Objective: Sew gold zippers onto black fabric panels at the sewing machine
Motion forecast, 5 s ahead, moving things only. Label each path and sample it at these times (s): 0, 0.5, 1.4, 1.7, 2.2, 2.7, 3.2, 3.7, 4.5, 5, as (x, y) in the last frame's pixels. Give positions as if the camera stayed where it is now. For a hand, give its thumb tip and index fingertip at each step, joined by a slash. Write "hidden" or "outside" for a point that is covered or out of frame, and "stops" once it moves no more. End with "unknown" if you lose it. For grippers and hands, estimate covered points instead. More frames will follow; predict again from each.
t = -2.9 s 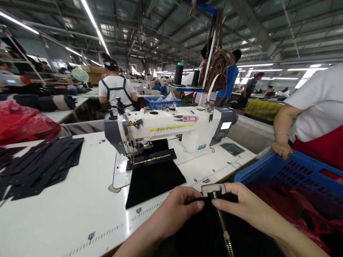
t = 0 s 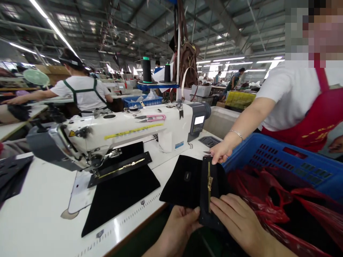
black fabric panel with gold zipper: (204, 187) (248, 160) (282, 193) (279, 197) (280, 201) (282, 205) (297, 224) (299, 223) (297, 225) (296, 224)
left hand: (203, 207)/(207, 204) (227, 197)/(224, 194) (275, 173)/(273, 175) (273, 177)/(269, 181) (270, 181)/(267, 185) (271, 181)/(267, 189) (289, 192)/(285, 196) (292, 191)/(287, 199) (296, 199)/(294, 201) (297, 201)/(295, 201)
right hand: (225, 218)/(209, 208) (264, 182)/(251, 176) (273, 167)/(271, 174) (271, 171)/(264, 176) (274, 177)/(259, 175) unknown

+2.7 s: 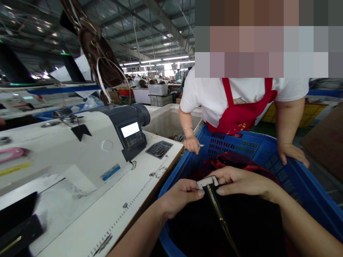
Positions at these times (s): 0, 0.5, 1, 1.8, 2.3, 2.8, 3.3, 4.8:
black fabric panel with gold zipper: (224, 223) (244, 226) (244, 222) stops
left hand: (210, 193)/(211, 200) (231, 188)/(230, 193) (233, 185)/(233, 192) (238, 195)/(238, 193) (239, 197)/(238, 192) (238, 195)/(238, 195) (238, 196)/(237, 194) (234, 189)/(230, 196)

